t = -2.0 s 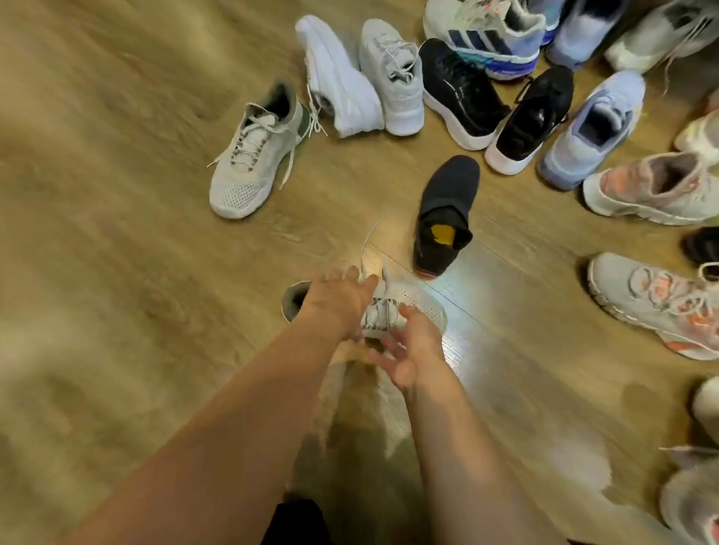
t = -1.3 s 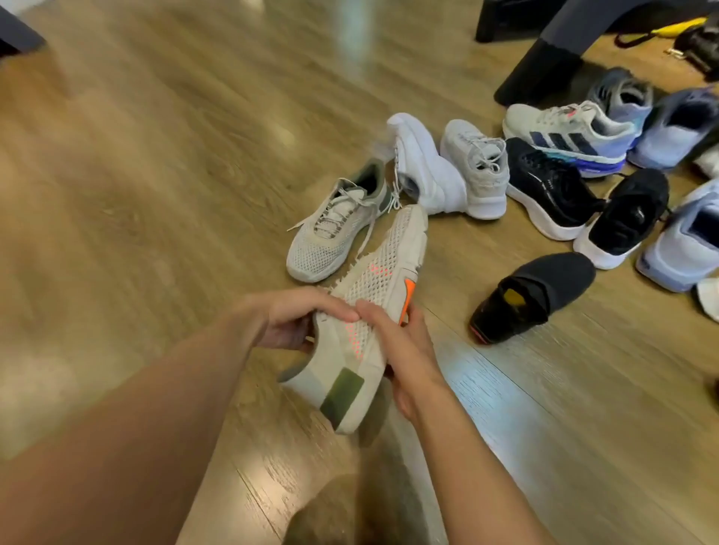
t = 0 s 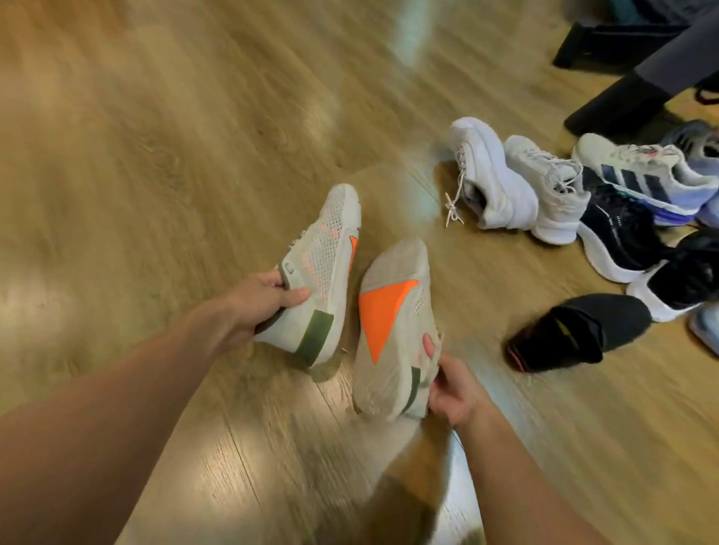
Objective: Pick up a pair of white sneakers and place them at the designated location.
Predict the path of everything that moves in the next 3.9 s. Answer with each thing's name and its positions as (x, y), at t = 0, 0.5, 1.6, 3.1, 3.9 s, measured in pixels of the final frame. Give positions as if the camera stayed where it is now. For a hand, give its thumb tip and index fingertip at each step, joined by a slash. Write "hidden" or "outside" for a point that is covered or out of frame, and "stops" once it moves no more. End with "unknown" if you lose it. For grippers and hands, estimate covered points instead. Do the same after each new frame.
off-white mesh sneaker with green heel: (395, 329) (429, 301) hidden hidden hidden
left hand: (312, 295)/(316, 288) (340, 290)/(349, 279) unknown
right hand: (416, 341)/(397, 337) (445, 296)/(452, 299) unknown

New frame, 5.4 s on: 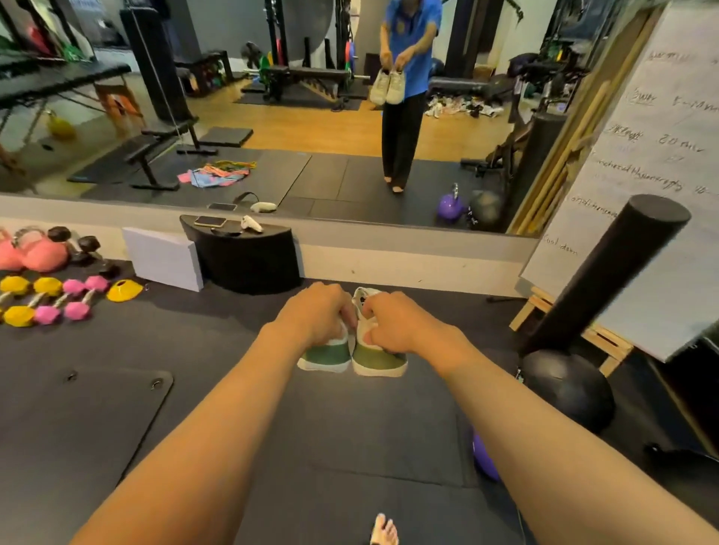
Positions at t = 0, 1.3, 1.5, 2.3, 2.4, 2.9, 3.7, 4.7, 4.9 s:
off-white mesh sneaker with green heel: (327, 343) (315, 275) (310, 281) (306, 285) (306, 285) (305, 259) hidden hidden hidden
off-white mesh sneaker with green heel: (376, 337) (329, 278) (323, 284) (319, 287) (319, 287) (315, 255) hidden hidden hidden
left hand: (344, 329)/(361, 327) (317, 288)/(322, 287) (312, 295)/(316, 294) (306, 302)/(305, 301) (306, 302)/(305, 301) (315, 238)/(317, 238) (393, 22)/(406, 21) unknown
right hand: (367, 327)/(366, 317) (326, 290)/(327, 286) (318, 295)/(318, 293) (315, 303)/(312, 299) (316, 303)/(313, 300) (318, 235)/(318, 232) (388, 34)/(406, 8) unknown

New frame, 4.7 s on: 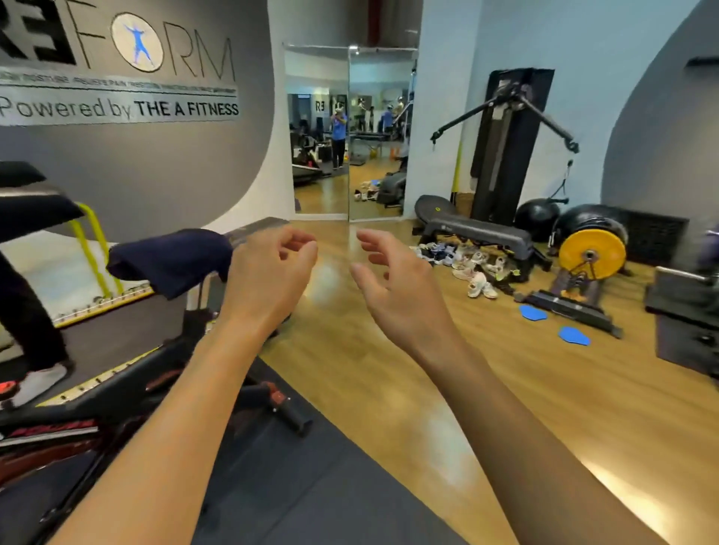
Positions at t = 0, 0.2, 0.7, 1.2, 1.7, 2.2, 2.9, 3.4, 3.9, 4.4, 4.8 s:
left hand: (314, 238)/(319, 234) (367, 206)/(371, 206) (419, 190)/(421, 189) (437, 185)/(439, 185) (458, 178)/(460, 179) (460, 172)/(463, 173) (476, 185)/(479, 185) (475, 224)/(477, 224) (475, 269)/(477, 269) (475, 275)/(477, 275) (477, 285)/(479, 285)
right hand: (351, 261)/(354, 224) (399, 229)/(403, 204) (431, 205)/(433, 190) (447, 191)/(448, 183) (473, 183)/(475, 177) (469, 176)/(470, 172) (480, 194)/(483, 193) (475, 229)/(477, 229) (471, 276)/(483, 277) (479, 281)/(481, 283) (484, 282)/(485, 286)

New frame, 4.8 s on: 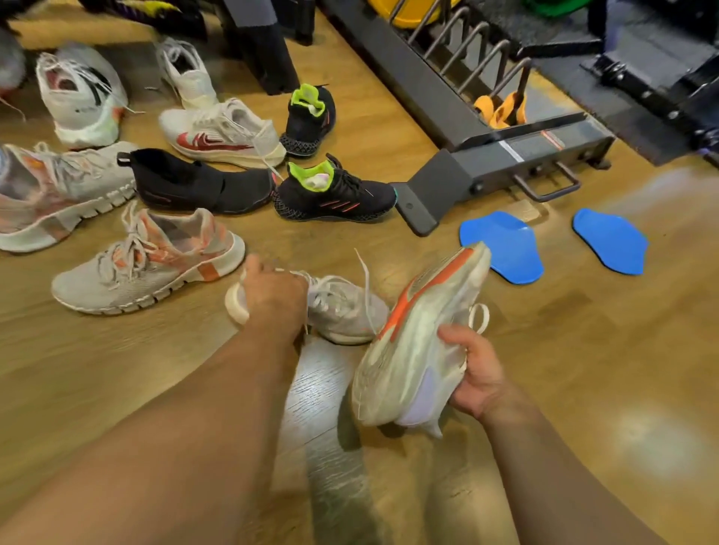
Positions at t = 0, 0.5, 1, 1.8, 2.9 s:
white sneaker with lilac heel and orange sole: (418, 340) (402, 319) (380, 335) (373, 343) hidden
white sneaker with lilac heel and orange sole: (320, 306) (296, 218) (310, 315) (309, 314) hidden
left hand: (295, 298)/(292, 282) (308, 247)/(315, 235) (332, 338)/(321, 313) (333, 352)/(328, 332) unknown
right hand: (429, 336)/(406, 320) (402, 324)/(384, 307) (358, 343)/(415, 296) (350, 385)/(357, 370) unknown

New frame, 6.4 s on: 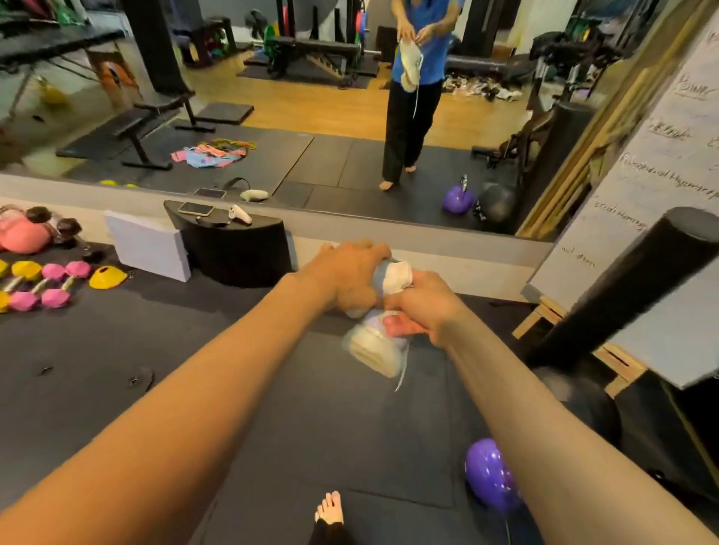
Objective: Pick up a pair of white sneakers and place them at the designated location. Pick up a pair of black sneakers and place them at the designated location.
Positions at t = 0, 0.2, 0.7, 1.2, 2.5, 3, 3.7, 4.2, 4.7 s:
white sneaker with lilac heel and orange sole: (380, 335) (382, 279) (374, 247) (365, 278) (350, 276) (336, 170) hidden hidden hidden
white sneaker with lilac heel and orange sole: (376, 283) (360, 259) (356, 222) (345, 268) (340, 274) (328, 169) hidden hidden hidden
left hand: (381, 296)/(389, 254) (383, 261)/(394, 235) (358, 232)/(359, 228) (341, 280)/(340, 276) (340, 269)/(341, 268) (332, 124)/(334, 119) outside unknown
right hand: (388, 308)/(377, 297) (377, 256)/(377, 258) (370, 240)/(375, 235) (363, 281)/(368, 280) (349, 272)/(349, 270) (336, 126)/(337, 116) outside unknown

